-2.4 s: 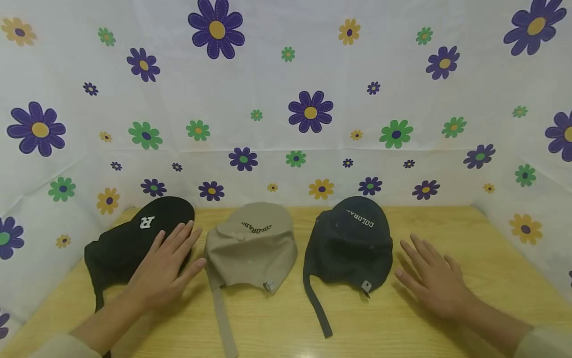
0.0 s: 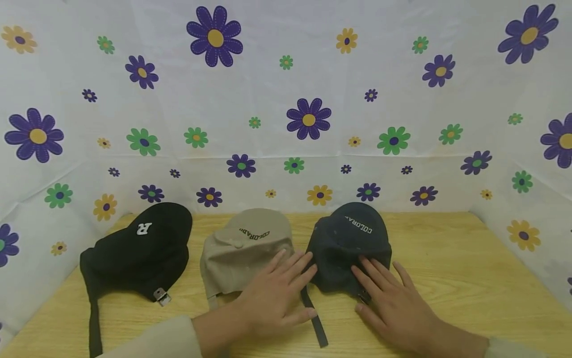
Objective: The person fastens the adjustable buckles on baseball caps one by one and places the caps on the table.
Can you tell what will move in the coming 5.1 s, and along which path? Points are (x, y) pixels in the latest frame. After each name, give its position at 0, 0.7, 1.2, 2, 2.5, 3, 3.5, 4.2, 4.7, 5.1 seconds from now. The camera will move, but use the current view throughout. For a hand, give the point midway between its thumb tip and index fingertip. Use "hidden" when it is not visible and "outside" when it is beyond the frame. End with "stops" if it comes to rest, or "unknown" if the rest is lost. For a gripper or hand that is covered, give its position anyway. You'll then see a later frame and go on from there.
left hand: (305, 280) (307, 304) (307, 312) (316, 303) (316, 299) (315, 298) (316, 294) (317, 293) (316, 289) (318, 289)
right hand: (340, 279) (345, 285) (346, 293) (342, 293) (345, 289) (345, 290) (340, 287) (334, 287) stops

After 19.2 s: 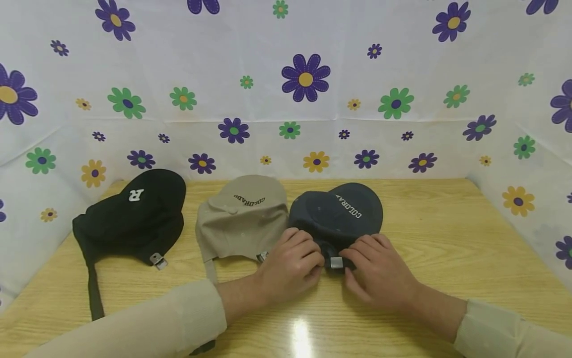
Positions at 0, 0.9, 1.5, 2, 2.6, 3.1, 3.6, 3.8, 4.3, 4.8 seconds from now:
left hand: (308, 255) (312, 257) (320, 263) (317, 261) stops
right hand: (332, 258) (329, 258) (323, 264) (322, 265) (322, 264) (325, 263) (323, 264) (324, 263) (328, 263) (330, 263)

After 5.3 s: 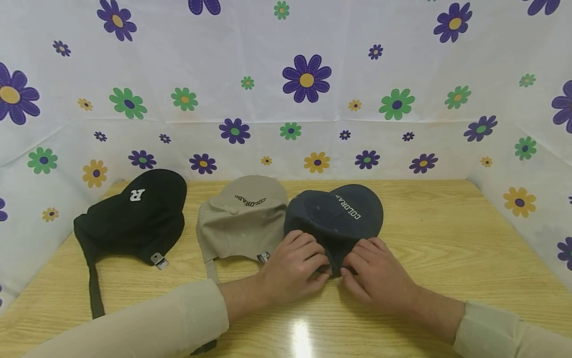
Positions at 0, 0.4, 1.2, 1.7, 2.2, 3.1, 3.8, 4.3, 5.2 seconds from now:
right hand: (332, 262) (327, 265) (331, 262) (332, 264) (333, 264) (323, 270) stops

